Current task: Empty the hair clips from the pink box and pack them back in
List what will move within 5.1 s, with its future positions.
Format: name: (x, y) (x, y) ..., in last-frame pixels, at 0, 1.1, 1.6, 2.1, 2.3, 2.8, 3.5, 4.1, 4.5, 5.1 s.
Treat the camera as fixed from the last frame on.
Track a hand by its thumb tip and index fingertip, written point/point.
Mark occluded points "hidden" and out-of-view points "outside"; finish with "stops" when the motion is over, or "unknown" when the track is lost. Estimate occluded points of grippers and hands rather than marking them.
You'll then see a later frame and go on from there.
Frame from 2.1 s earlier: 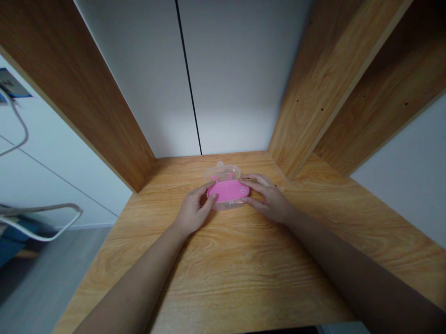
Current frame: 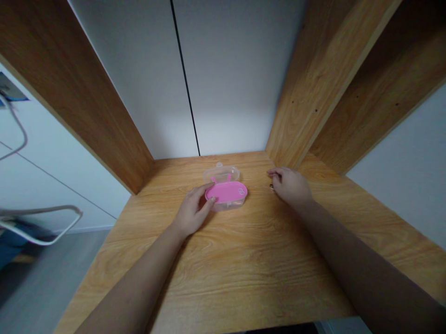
small black hair tie: (271, 186) hidden hidden (244, 185) (233, 196) (239, 200) stops
small pale hair tie: hidden hidden hidden hidden hidden hidden (255, 183) (243, 189) stops
left hand: (215, 198)/(215, 186) (221, 205)/(215, 185) (222, 205)/(215, 185) (222, 206)/(216, 185) (222, 205)/(216, 185) (222, 206)/(216, 185) (219, 203)/(217, 186) (224, 208)/(223, 188) stops
right hand: (274, 175)/(267, 174) (257, 187)/(254, 187) (257, 187)/(257, 187) (248, 187)/(244, 188) (236, 198)/(232, 198) (249, 186)/(241, 185) (256, 184)/(254, 186) (244, 189)/(242, 190) (245, 189)/(240, 189) (245, 188)/(239, 186)

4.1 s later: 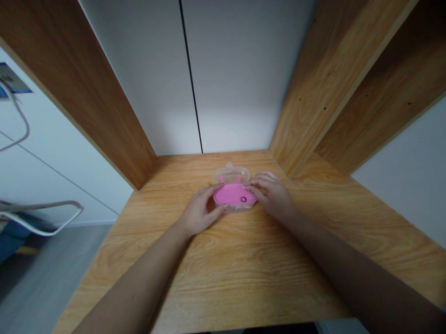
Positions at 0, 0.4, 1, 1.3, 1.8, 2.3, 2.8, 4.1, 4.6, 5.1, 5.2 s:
small pale pink hair tie: hidden hidden hidden hidden hidden hidden hidden hidden (273, 191) (270, 184) (264, 178)
right hand: (247, 187)/(244, 188) (248, 187)/(243, 188) (248, 187)/(242, 185) (252, 191)/(245, 190) (249, 197)/(246, 196) (246, 195)/(244, 199) (248, 194)/(246, 194) (266, 185)/(268, 187) (273, 189)/(277, 191) (270, 182)/(274, 189) (264, 175)/(266, 180)

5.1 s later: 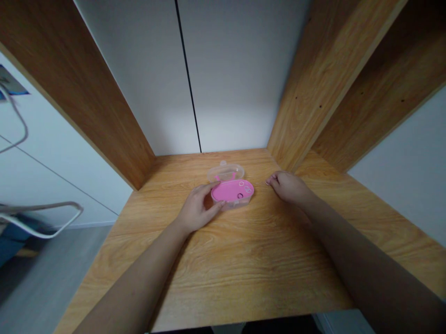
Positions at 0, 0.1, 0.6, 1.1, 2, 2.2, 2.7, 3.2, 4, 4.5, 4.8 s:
small pale pink hair tie: (268, 182) (262, 176) (237, 190) (235, 190) hidden hidden hidden hidden hidden hidden hidden
left hand: (223, 202)/(221, 184) (224, 202)/(221, 184) (228, 207)/(227, 186) (228, 208)/(226, 187) (219, 199)/(208, 171) (223, 203)/(219, 178) (221, 198)/(220, 182) stops
right hand: (268, 180)/(273, 187) (262, 173)/(264, 178) (239, 189)/(240, 189) (241, 186)/(239, 188) (253, 176)/(246, 165) (244, 185)/(241, 185) (237, 199)/(233, 184) (237, 203)/(232, 185) (236, 204)/(233, 180) stops

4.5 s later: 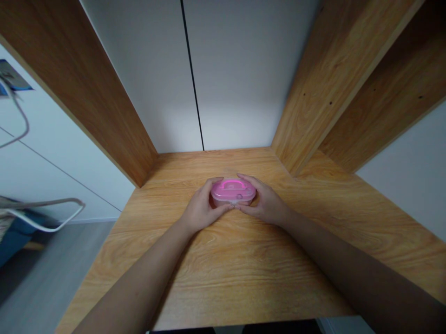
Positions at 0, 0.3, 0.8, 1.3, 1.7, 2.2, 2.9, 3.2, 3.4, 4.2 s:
small black hair tie: (239, 196) (239, 196) (239, 195) (239, 196) (239, 196) (239, 196) (238, 195) (238, 194) (238, 191) (237, 179)
right hand: (237, 205)/(238, 175) (237, 206)/(237, 176) (238, 206)/(238, 177) (238, 205)/(237, 178) (238, 205)/(235, 178) (240, 203)/(235, 178) (240, 203)/(234, 178) (240, 201)/(233, 178) (241, 197)/(237, 174) (241, 190)/(245, 175)

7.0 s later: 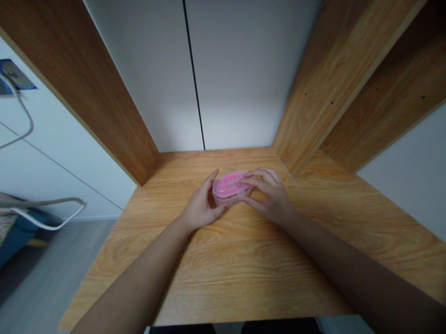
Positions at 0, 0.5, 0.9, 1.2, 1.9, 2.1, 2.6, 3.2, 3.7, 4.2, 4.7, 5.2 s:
clear plastic box with hinged lid and pink handle: (232, 188) (233, 188) (234, 187) (233, 185) (233, 189) (234, 189) (227, 183) stops
pink oval tray: (232, 186) (233, 189) (236, 191) (237, 190) (237, 190) (238, 190) (267, 169) (271, 171) (272, 169) (271, 167) (278, 163) (277, 162)
small black hair tie: hidden hidden (243, 189) (243, 189) (243, 190) (243, 191) (270, 170) (271, 173) stops
left hand: (228, 206)/(218, 170) (230, 205)/(220, 172) (233, 207)/(212, 167) (234, 208)/(211, 167) (233, 209)/(226, 181) (232, 208)/(227, 180) (225, 199)/(216, 176) stops
right hand: (242, 196)/(240, 183) (246, 191)/(241, 180) (256, 184)/(249, 176) (243, 195)/(248, 163) (240, 203)/(242, 169) (240, 203)/(243, 171) (261, 173)/(276, 158) (282, 171)/(281, 161) (282, 173)/(279, 161) (281, 174)/(275, 165) (289, 160)/(285, 160) (282, 161)/(287, 160)

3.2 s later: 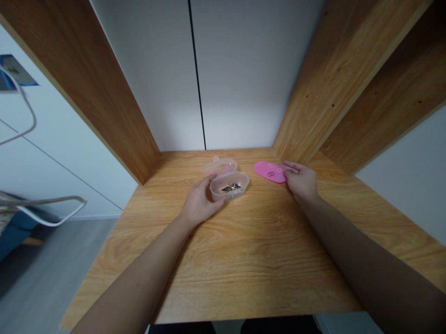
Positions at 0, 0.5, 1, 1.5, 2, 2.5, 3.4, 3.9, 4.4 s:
clear plastic box with hinged lid and pink handle: (227, 182) (227, 182) (227, 182) (227, 182) (227, 182) (228, 182) (236, 183) (238, 186) (240, 191)
pink oval tray: (271, 172) (273, 169) (272, 168) (279, 164) (278, 163) (276, 162) (274, 166) stops
left hand: (227, 198)/(218, 176) (227, 198)/(218, 175) (226, 198)/(217, 175) (226, 198)/(217, 176) (227, 198)/(218, 176) (226, 198)/(217, 176) (230, 203)/(213, 163) (232, 207)/(222, 167) (231, 210)/(231, 183)
right hand: (283, 172)/(281, 162) (282, 174)/(279, 161) (282, 175)/(275, 166) (290, 161)/(286, 161) (283, 162)/(288, 161) (278, 165)/(284, 155) (255, 185)/(255, 161) (257, 181)/(255, 169) (261, 181)/(255, 181)

